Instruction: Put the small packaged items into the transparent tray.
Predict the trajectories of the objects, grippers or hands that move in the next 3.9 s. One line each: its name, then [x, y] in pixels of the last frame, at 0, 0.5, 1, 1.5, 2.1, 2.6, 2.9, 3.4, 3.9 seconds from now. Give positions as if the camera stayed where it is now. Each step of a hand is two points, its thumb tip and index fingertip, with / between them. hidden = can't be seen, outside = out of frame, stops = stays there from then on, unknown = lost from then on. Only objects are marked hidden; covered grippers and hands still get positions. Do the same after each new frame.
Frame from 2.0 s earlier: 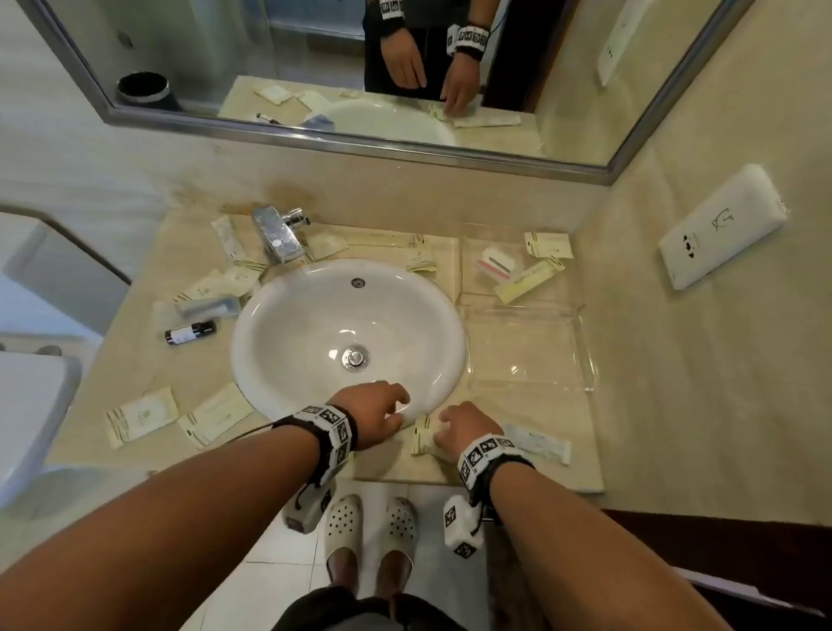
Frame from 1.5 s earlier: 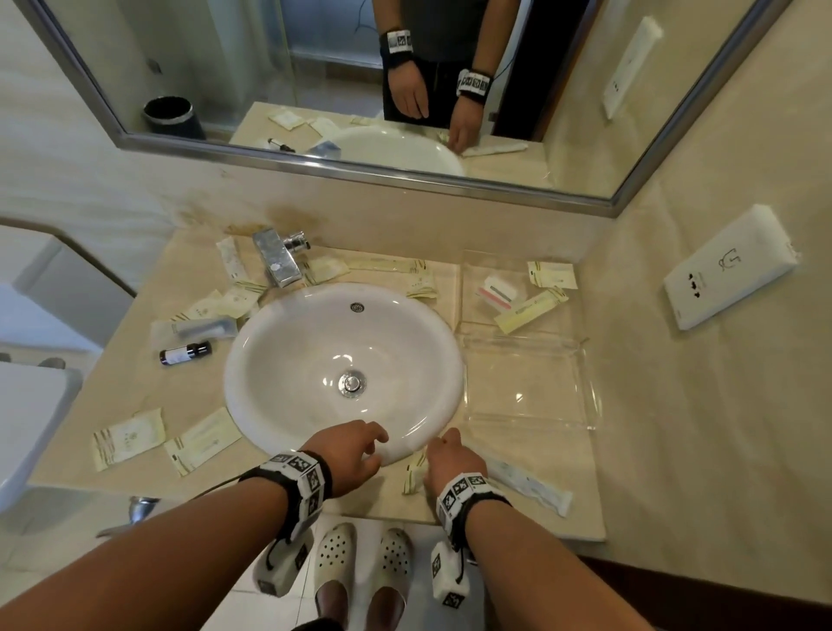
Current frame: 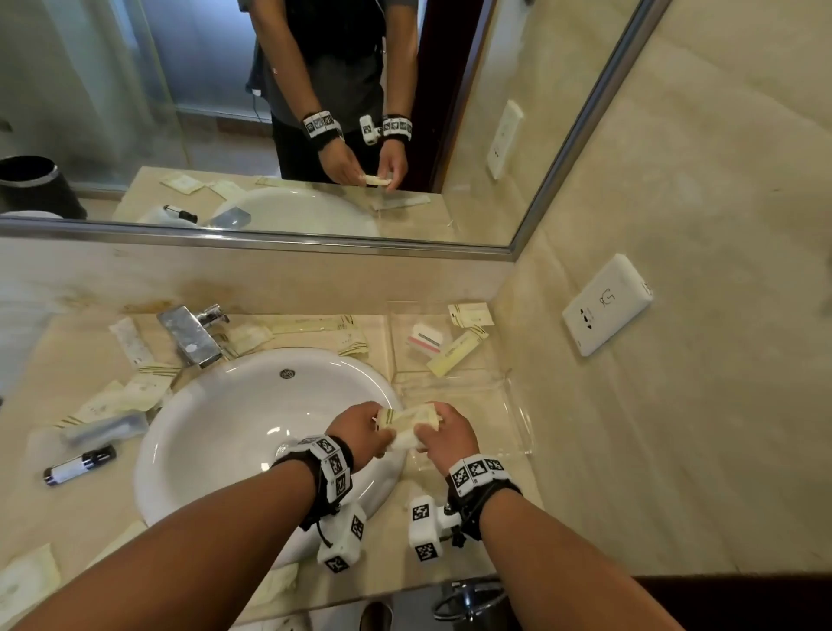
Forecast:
small cream striped packet: [407, 422] [435, 406] [425, 412] [417, 414] [425, 423] stops
small clear packet with pink and green strips: [425, 340] [425, 340] [425, 340] [425, 340] [425, 340] [433, 341] [427, 338] [412, 308] [444, 385]
small cream striped packet: [471, 315] [471, 315] [471, 315] [471, 315] [469, 312] [463, 317] [457, 317] [455, 296] [484, 376]
left hand: [393, 431]/[390, 426] [384, 389]/[377, 378] [386, 385]/[378, 368] [399, 371]/[396, 353] [435, 335]/[436, 312] [433, 341]/[427, 316] [425, 334]/[415, 323] [405, 306]/[405, 305] [435, 376]/[433, 371]
right hand: [417, 430]/[420, 411] [465, 406]/[459, 409] [445, 403]/[446, 404] [435, 402]/[431, 396] [476, 318]/[488, 308] [462, 320]/[484, 310] [459, 318]/[481, 310] [470, 295]/[469, 287] [503, 373]/[499, 373]

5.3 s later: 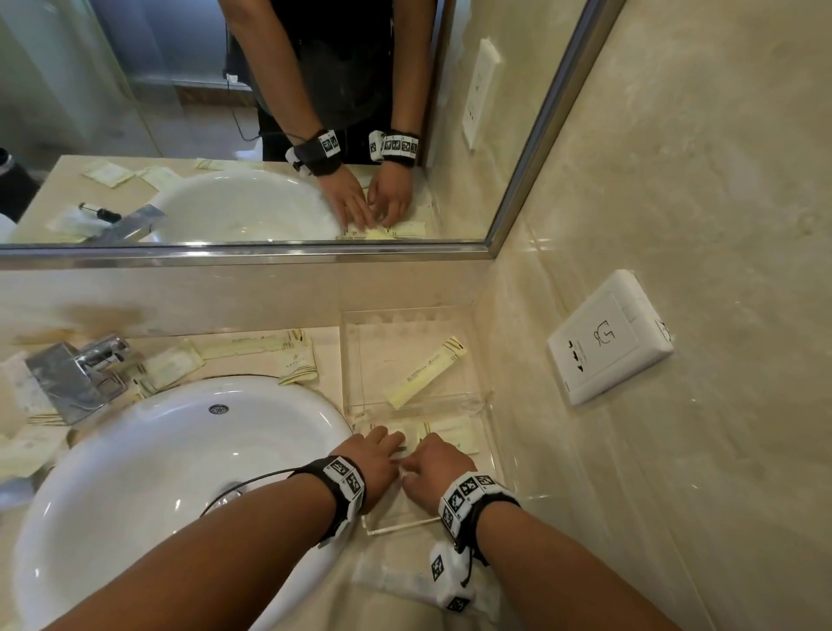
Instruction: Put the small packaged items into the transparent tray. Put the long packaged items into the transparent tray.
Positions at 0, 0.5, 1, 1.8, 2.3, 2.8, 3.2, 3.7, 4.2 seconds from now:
small cream striped packet: [296, 364] [296, 364] [296, 364] [296, 364] [296, 364] [296, 364] [296, 364] [286, 374] [275, 383]
left hand: [378, 490]/[392, 474] [388, 474]/[397, 459] [391, 476]/[399, 457] [376, 490]/[382, 467] [366, 479]/[376, 459] [304, 443]/[306, 408] [201, 427]/[198, 388] [212, 400]/[205, 370] [202, 387]/[186, 362]
right hand: [401, 474]/[408, 460] [426, 458]/[425, 444] [419, 458]/[423, 444] [415, 463]/[423, 439] [415, 463]/[419, 431] [346, 420]/[343, 397] [264, 431]/[266, 400] [273, 395]/[273, 368] [279, 388]/[262, 371]

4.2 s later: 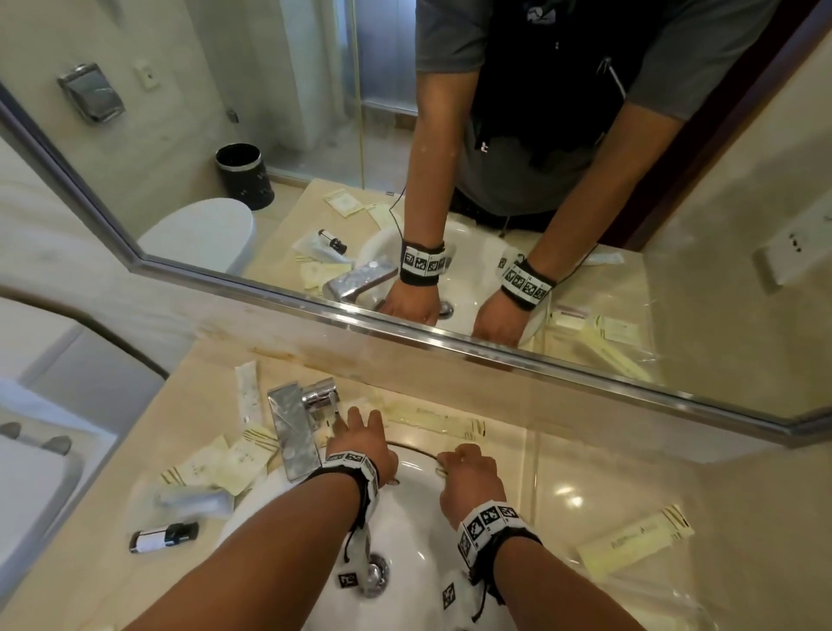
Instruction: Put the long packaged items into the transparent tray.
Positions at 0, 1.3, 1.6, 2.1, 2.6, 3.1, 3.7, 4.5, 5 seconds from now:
small cream striped packet: [443, 466] [470, 504] [497, 559] outside outside [622, 618] [634, 616] [650, 614] [650, 614]
small cream striped packet: [351, 411] [429, 471] [484, 530] [538, 576] [594, 623] [583, 608] [603, 630] [590, 620] [577, 609]
left hand: [386, 457]/[375, 419] [414, 482]/[417, 469] [475, 556]/[476, 529] [556, 614]/[549, 606] [589, 628]/[591, 594] [576, 601]/[582, 585] [591, 615]/[606, 594] outside outside
right hand: [457, 487]/[440, 455] [500, 489]/[486, 487] [518, 540]/[516, 541] outside outside outside/[699, 606] outside outside outside/[600, 621]

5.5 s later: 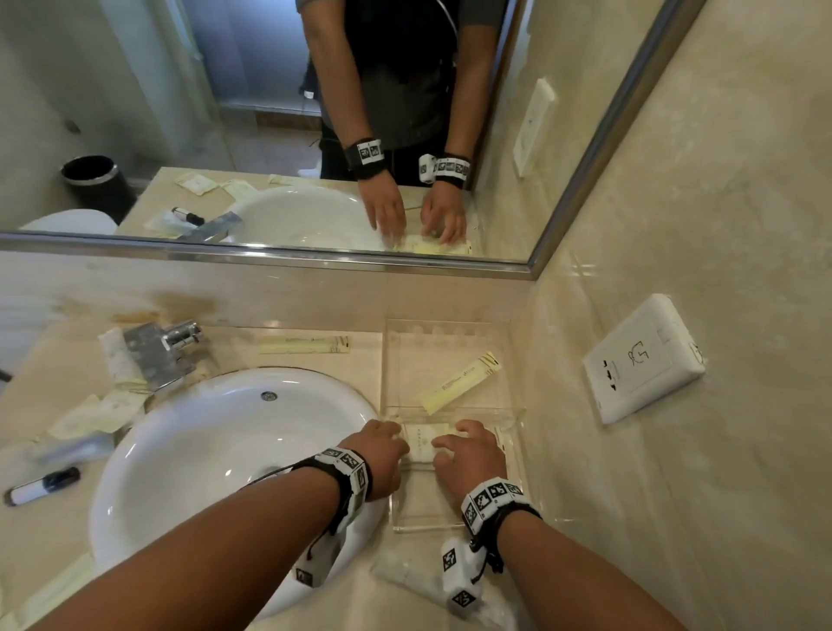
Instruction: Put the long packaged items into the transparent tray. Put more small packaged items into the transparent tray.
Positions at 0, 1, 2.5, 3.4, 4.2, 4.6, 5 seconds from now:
small cream striped packet: hidden hidden outside [216, 448] [384, 443] [406, 437] [422, 435]
small cream striped packet: [52, 592] [52, 592] [30, 602] [272, 455] [481, 448] [476, 441] [475, 440]
left hand: [397, 471]/[404, 446] [8, 522]/[25, 487] outside [185, 438]/[205, 431] [363, 425]/[378, 420] [382, 418]/[396, 412] [401, 413]/[416, 412]
right hand: [441, 454]/[432, 444] [163, 489]/[158, 474] [44, 580]/[53, 563] [278, 466]/[287, 474] [491, 476]/[476, 482] [486, 462]/[472, 469] [476, 441]/[474, 467]

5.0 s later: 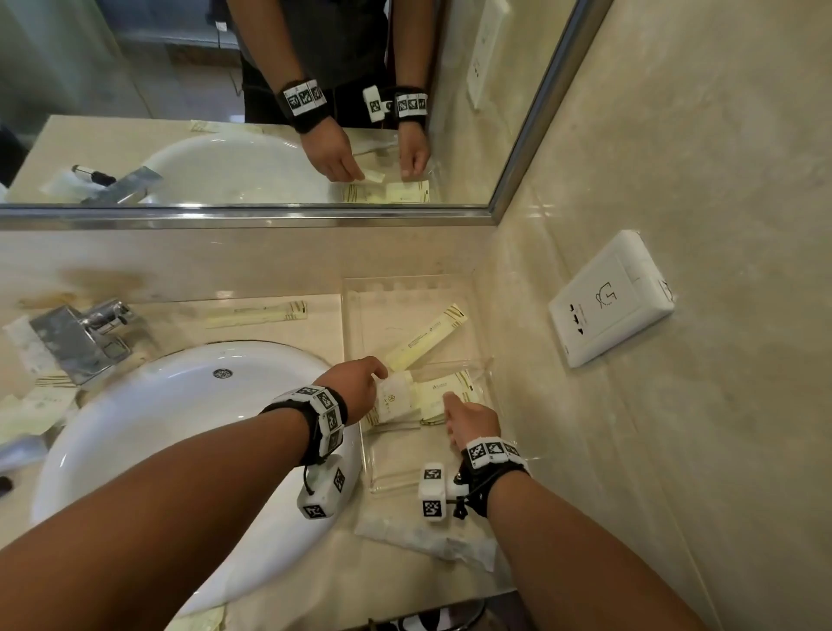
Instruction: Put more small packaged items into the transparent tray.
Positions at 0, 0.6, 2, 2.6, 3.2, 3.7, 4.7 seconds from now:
small cream striped packet: [44, 405] [44, 405] [44, 405] [44, 405] [39, 409] [47, 415] [16, 402]
left hand: [367, 377]/[383, 375] [370, 391]/[380, 384] [148, 434]/[166, 414] outside outside outside outside
right hand: [447, 396]/[446, 422] [419, 411]/[410, 421] [215, 407]/[202, 392] [24, 447]/[27, 431] [33, 426]/[27, 390] [37, 425]/[38, 391] [5, 399]/[20, 412]

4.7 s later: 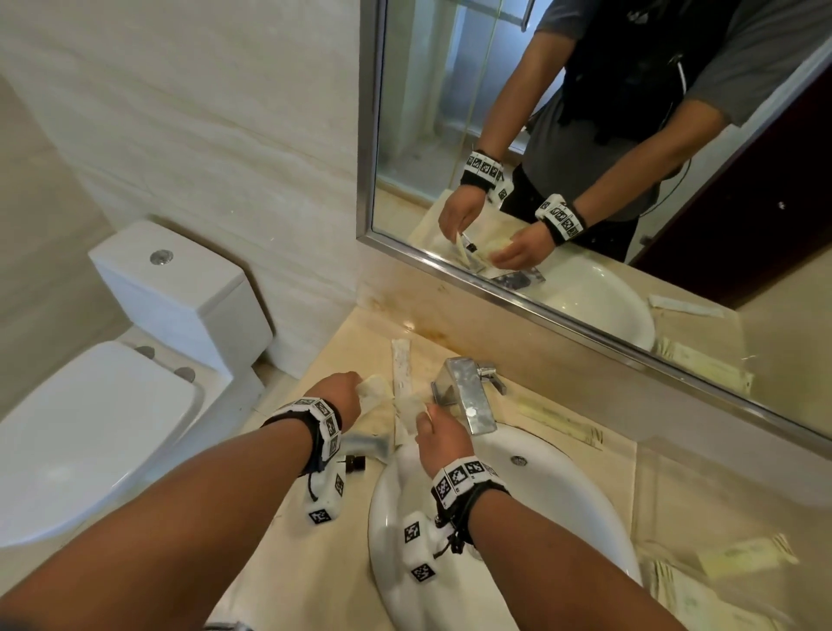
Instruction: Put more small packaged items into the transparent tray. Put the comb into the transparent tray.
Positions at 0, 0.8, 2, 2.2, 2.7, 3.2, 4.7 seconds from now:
small cream striped packet: [372, 392] [499, 501] [718, 616] [715, 612] [724, 618] [724, 617] [703, 607]
small cream striped packet: [411, 411] [537, 527] outside [742, 630] [751, 630] outside outside
left hand: [349, 396]/[358, 388] [491, 501]/[494, 470] [704, 587]/[704, 580] [700, 579]/[703, 571] [711, 582]/[715, 584] [706, 585]/[705, 572] [628, 557]/[631, 550]
right hand: [423, 414]/[418, 425] [559, 541]/[565, 569] outside outside outside outside outside/[715, 603]

